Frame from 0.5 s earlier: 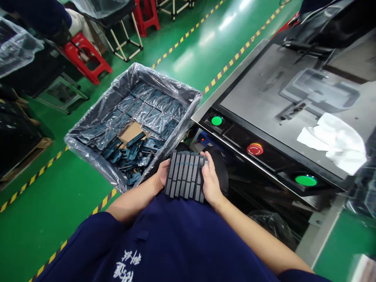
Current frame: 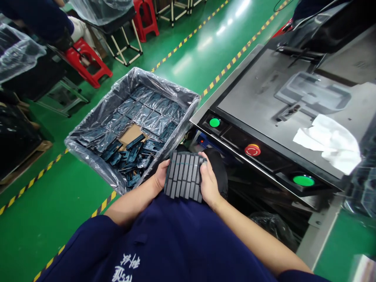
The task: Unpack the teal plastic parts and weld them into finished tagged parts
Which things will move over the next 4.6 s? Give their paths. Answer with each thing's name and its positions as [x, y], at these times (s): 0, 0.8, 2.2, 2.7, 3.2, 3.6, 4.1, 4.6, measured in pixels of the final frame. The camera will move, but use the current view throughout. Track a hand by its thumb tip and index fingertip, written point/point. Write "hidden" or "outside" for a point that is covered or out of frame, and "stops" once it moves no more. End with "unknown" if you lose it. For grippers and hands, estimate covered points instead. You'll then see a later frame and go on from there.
stack of teal plastic parts: [184, 177] [189, 168] [193, 172] [190, 173] [180, 175] [180, 176] [178, 170] [184, 178]
left hand: [172, 160]/[183, 163] [174, 153]/[191, 160] [173, 161]/[172, 156] [180, 167]/[182, 166] [176, 166]/[178, 160] [180, 168]/[183, 162] [176, 158]/[178, 156] [184, 162]/[183, 158]
right hand: [203, 164]/[200, 152] [211, 154]/[201, 147] [201, 150]/[192, 156] [194, 155]/[188, 164] unknown

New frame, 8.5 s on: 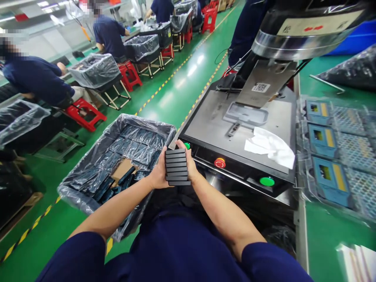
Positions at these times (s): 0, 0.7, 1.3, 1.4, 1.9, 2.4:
stack of teal plastic parts: [177, 167] [184, 167] [185, 169] [185, 170] [184, 173] [184, 175]
left hand: [177, 183]/[173, 153] [184, 187]/[171, 152] [183, 191]/[173, 154] [183, 191]/[173, 154] stops
right hand: [189, 148]/[177, 141] [197, 149]/[184, 143] [197, 151]/[184, 147] [197, 152]/[184, 147] [197, 154]/[184, 147] [198, 157]/[185, 149]

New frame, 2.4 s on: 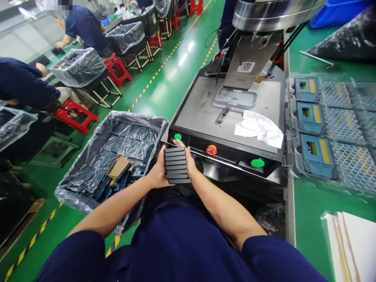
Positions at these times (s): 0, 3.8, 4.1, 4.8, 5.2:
stack of teal plastic parts: [176, 165] [198, 189] [192, 183] [174, 175] [175, 177]
left hand: [178, 184]/[163, 150] [184, 211]/[191, 171] [180, 193]/[162, 162] [159, 178]/[165, 172] [159, 180]/[165, 171]

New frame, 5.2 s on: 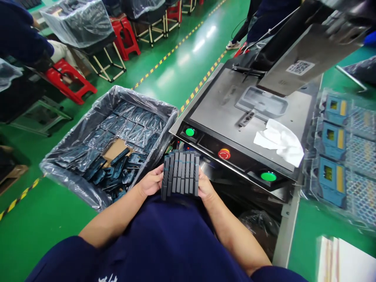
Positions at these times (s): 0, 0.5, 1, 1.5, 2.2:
stack of teal plastic parts: [181, 175] [182, 175] [182, 175] [181, 174] [179, 183]
left hand: [165, 176]/[171, 167] [166, 176]/[173, 165] [167, 175]/[173, 165] [166, 174]/[171, 164] [161, 190]/[165, 150]
right hand: [189, 181]/[188, 159] [190, 181]/[189, 161] [188, 182]/[189, 160] [188, 183]/[188, 160] [188, 191]/[182, 168]

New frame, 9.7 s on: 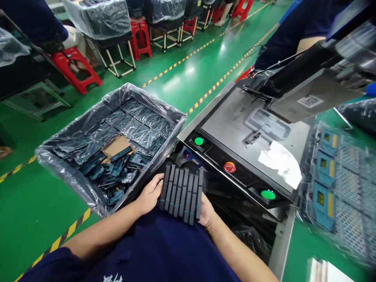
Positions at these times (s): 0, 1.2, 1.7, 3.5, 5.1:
stack of teal plastic parts: [182, 193] [240, 119] [234, 114] [229, 120] [234, 113]
left hand: [162, 181]/[169, 175] [241, 97]/[243, 118] [237, 92]/[242, 109] [251, 103]/[243, 110] [232, 119]/[219, 98]
right hand: [194, 185]/[182, 195] [244, 104]/[235, 111] [250, 101]/[237, 104] [247, 104]/[236, 104] [264, 98]/[254, 105]

